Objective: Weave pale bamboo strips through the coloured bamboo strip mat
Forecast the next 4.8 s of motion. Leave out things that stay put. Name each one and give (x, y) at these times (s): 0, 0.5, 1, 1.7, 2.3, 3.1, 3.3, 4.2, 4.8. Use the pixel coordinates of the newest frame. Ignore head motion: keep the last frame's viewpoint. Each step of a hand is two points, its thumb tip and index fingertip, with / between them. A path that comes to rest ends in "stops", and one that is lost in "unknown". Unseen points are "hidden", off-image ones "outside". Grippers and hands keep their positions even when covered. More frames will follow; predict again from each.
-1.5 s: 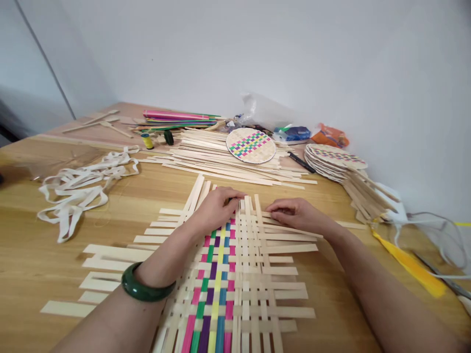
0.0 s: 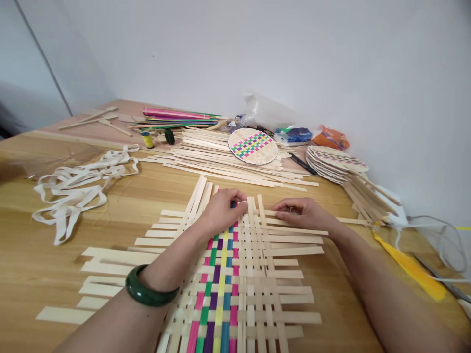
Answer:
pale bamboo strip: (309, 217) (327, 206) (331, 208) (314, 211) (316, 217) (317, 194) (269, 179) hidden hidden
left hand: (247, 203)/(247, 206) (255, 206)/(245, 206) (256, 207)/(248, 201) (255, 205)/(252, 205) (256, 205)/(253, 207) (250, 210)/(255, 199) (249, 211)/(255, 200) (255, 210)/(252, 195) (258, 212)/(250, 196)
right hand: (275, 214)/(271, 215) (290, 204)/(287, 207) (298, 206)/(287, 202) (286, 212)/(279, 209) (284, 213)/(275, 211) (290, 190)/(288, 195) (253, 178)/(253, 185) (224, 168)/(224, 169) (225, 161)/(223, 163)

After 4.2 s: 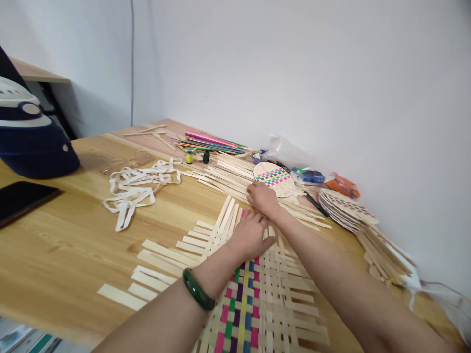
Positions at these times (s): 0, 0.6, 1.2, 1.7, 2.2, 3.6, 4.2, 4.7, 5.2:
long pale bamboo strip: hidden hidden hidden (260, 205) (260, 206) (326, 247) (326, 254) (324, 252) (341, 251)
left hand: (276, 238)/(272, 223) (278, 241)/(269, 223) (277, 242)/(270, 223) (277, 241)/(270, 224) (277, 241)/(271, 223) (253, 187)/(263, 198) (240, 209)/(246, 216) (205, 259)/(209, 255) (254, 220)/(255, 221)
right hand: (250, 194)/(247, 193) (251, 187)/(247, 188) (249, 187)/(245, 188) (244, 191)/(244, 194) (242, 195)/(243, 197) (293, 235)/(291, 235) (298, 238)/(294, 237) (298, 236)/(295, 237) (307, 240)/(301, 239)

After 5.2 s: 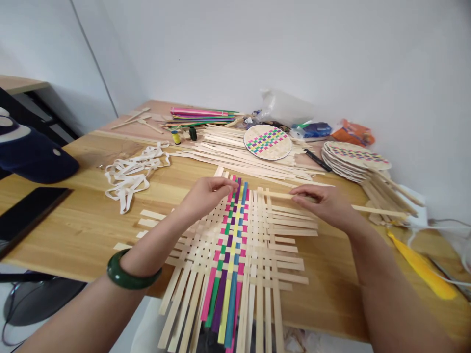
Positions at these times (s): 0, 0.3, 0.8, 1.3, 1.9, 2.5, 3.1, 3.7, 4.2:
long pale bamboo strip: (327, 203) (339, 203) (347, 204) (341, 201) (347, 201) (318, 203) (314, 206) (317, 202) (311, 200)
left hand: (234, 187)/(239, 188) (252, 186)/(257, 183) (261, 184)/(260, 194) (259, 185)/(257, 196) (259, 187)/(261, 186) (255, 193)/(264, 185) (258, 193)/(267, 188) (264, 197)/(267, 191) (262, 195)/(267, 188)
right hand: (293, 198)/(290, 198) (297, 200)/(291, 198) (302, 200)/(296, 200) (302, 193)/(297, 191) (297, 198)/(288, 199) (286, 202)/(277, 200) (282, 203)/(276, 201) (281, 202)/(271, 200) (284, 200)/(275, 197)

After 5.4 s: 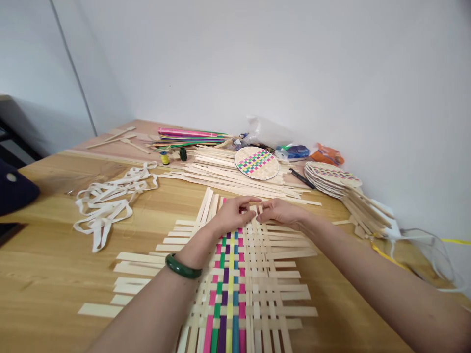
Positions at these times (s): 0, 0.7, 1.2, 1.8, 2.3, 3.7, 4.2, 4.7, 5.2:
long pale bamboo strip: (302, 222) (304, 222) (317, 222) (311, 222) (316, 221) (303, 220) stops
left hand: (255, 213)/(261, 203) (257, 212)/(260, 208) (258, 217)/(253, 216) (258, 218)/(250, 214) (256, 218)/(253, 215) stops
right hand: (259, 222)/(265, 216) (260, 219)/(262, 214) (273, 222)/(271, 226) (273, 221)/(271, 224) (272, 220)/(269, 223) (272, 220)/(273, 227) (271, 222)/(269, 226) stops

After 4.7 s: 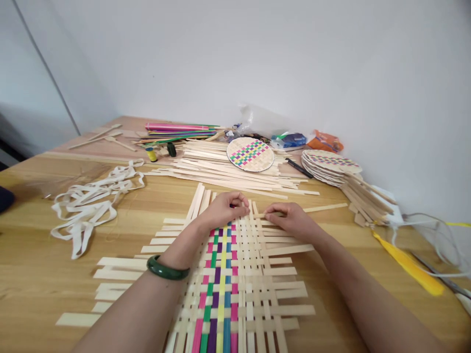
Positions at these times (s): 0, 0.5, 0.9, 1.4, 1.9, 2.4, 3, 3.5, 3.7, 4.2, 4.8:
long pale bamboo strip: (299, 212) (298, 213) (298, 213) (315, 213) (311, 219) (305, 220) (306, 215) (308, 215) (308, 219) (317, 221) (308, 221)

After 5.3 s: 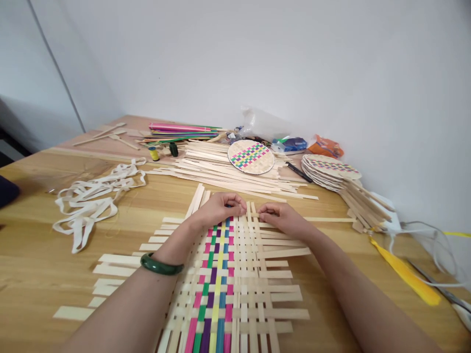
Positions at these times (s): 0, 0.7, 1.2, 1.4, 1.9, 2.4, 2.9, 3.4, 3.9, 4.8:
long pale bamboo strip: (299, 218) (296, 216) (307, 219) (311, 225) (317, 219) (316, 214) (311, 222) (310, 232) (314, 230) (328, 230)
left hand: (248, 213)/(246, 211) (250, 213)/(248, 210) (247, 207)/(248, 212) (247, 208)/(249, 209) (246, 208)/(251, 206) (241, 202)/(251, 199) (240, 204)/(248, 203) (241, 209)/(246, 203) (242, 210)/(242, 202) (241, 214)/(240, 203)
right hand: (258, 216)/(258, 220) (259, 216)/(258, 219) (265, 215)/(267, 220) (267, 217)/(268, 222) (276, 216)/(270, 218) (273, 214)/(266, 214) (271, 215)/(268, 222) (269, 217)/(269, 224) (271, 217)/(271, 224) (273, 215)/(273, 221)

